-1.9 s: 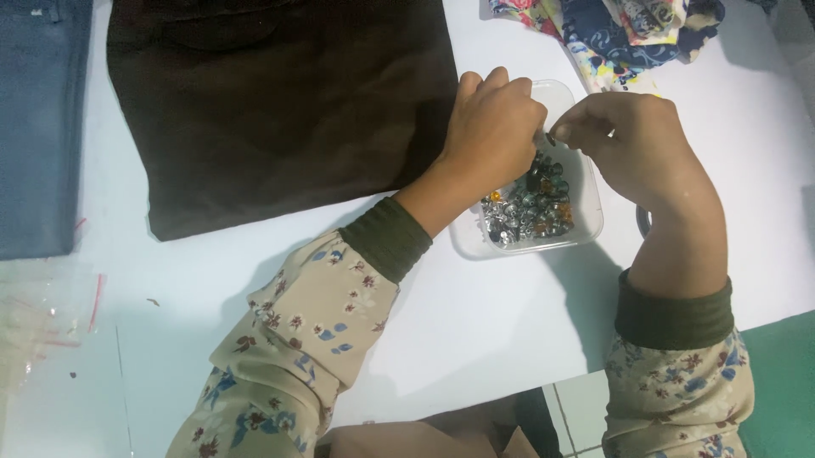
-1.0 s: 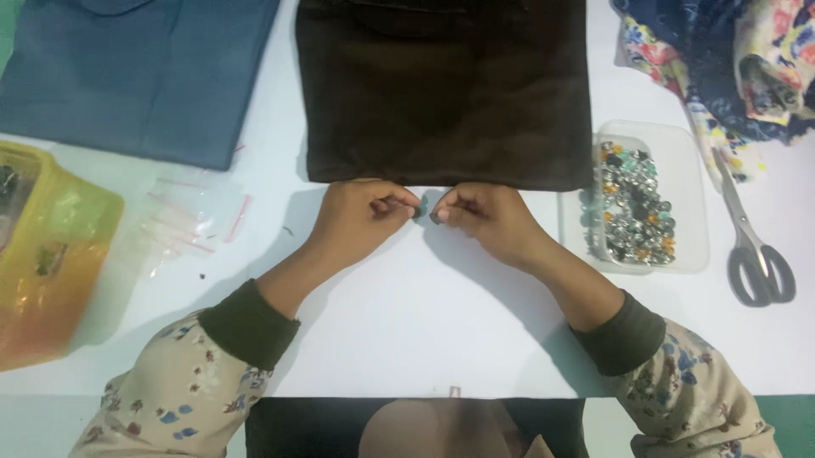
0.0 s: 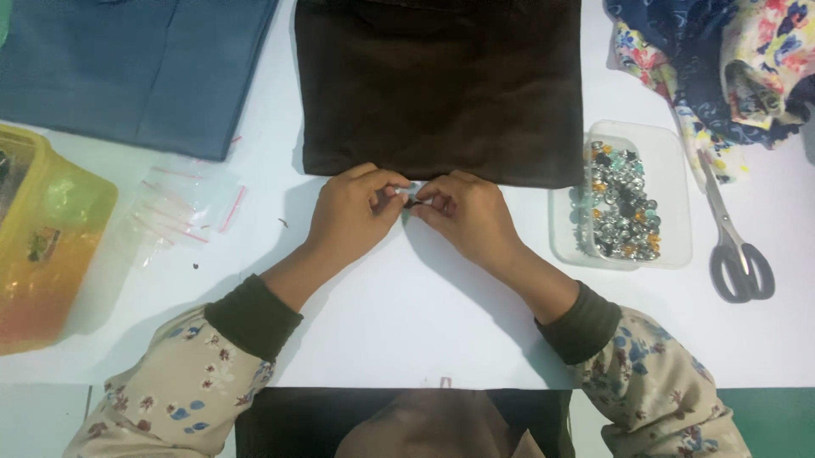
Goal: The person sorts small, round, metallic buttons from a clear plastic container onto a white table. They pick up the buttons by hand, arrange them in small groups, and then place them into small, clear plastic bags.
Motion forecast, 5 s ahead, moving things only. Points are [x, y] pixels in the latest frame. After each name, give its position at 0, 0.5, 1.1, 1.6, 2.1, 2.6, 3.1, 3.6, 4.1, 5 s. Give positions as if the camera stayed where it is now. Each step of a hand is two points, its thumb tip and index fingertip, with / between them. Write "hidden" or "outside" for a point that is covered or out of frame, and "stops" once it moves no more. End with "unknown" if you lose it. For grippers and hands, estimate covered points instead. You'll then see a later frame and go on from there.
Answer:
round dark metal button: [415, 202] [432, 200] stops
round dark metal button: hidden hidden hidden hidden hidden hidden [669, 170] [678, 159] [490, 182] [426, 219]
round dark metal button: hidden hidden hidden hidden hidden hidden [691, 134] [705, 130] [519, 199] [435, 212]
left hand: [400, 201]/[405, 190] [565, 210]/[579, 206] [603, 206]/[611, 190] [625, 193]/[619, 195] [620, 189]/[616, 196] [651, 171]/[647, 177] [677, 162]/[669, 168] [684, 152]/[678, 160] [493, 174]/[498, 174] [414, 219]/[418, 215]
right hand: [422, 209]/[422, 198] [612, 160]/[618, 150] [640, 189]/[638, 176] [646, 195]/[640, 183] [655, 186]/[648, 174] [668, 168]/[666, 164] [694, 141]/[709, 143] [703, 130]/[722, 138] [517, 208]/[536, 214] [443, 216]/[441, 215]

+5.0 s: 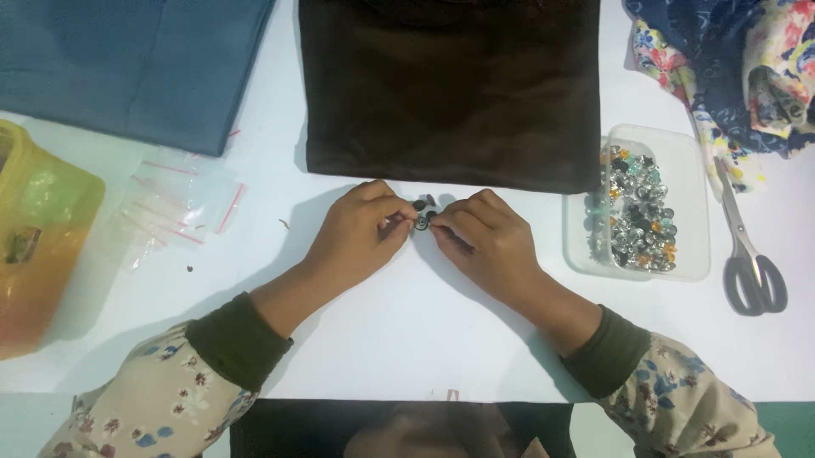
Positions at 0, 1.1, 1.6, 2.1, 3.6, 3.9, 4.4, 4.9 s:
round dark metal button: hidden hidden hidden hidden [487, 217] [428, 237] [421, 233] [423, 231]
round dark metal button: hidden hidden hidden hidden [522, 237] [449, 238] [432, 230] [433, 230]
left hand: [408, 224]/[412, 219] [556, 254]/[561, 255] [600, 228]/[609, 249] [600, 230]/[609, 244] [494, 216]/[500, 217] [420, 241]/[428, 223] [409, 237]/[410, 216] [412, 228]/[410, 212]
right hand: [439, 222]/[436, 221] [643, 170]/[650, 165] [659, 228]/[651, 216] [672, 231]/[651, 227] [545, 242]/[547, 240] [463, 235]/[457, 232] [440, 224]/[437, 224] [444, 225]/[440, 219]

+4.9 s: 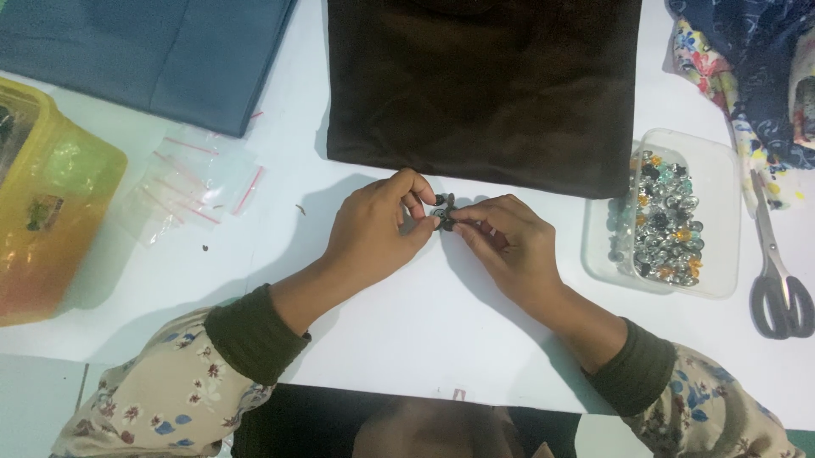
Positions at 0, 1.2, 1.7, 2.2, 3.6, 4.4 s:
round dark metal button: hidden hidden hidden hidden [482, 234] [432, 240]
round dark metal button: hidden hidden hidden hidden [516, 248] [446, 239]
left hand: [428, 221]/[427, 204] [620, 252]/[627, 266] [615, 242]/[629, 262] [617, 236]/[640, 253] [470, 233]/[467, 233] [419, 234]/[419, 237]
right hand: [460, 221]/[457, 214] [702, 261]/[692, 255] [685, 258]/[671, 246] [684, 255]/[678, 245] [526, 249]/[525, 243] [460, 240]/[460, 237]

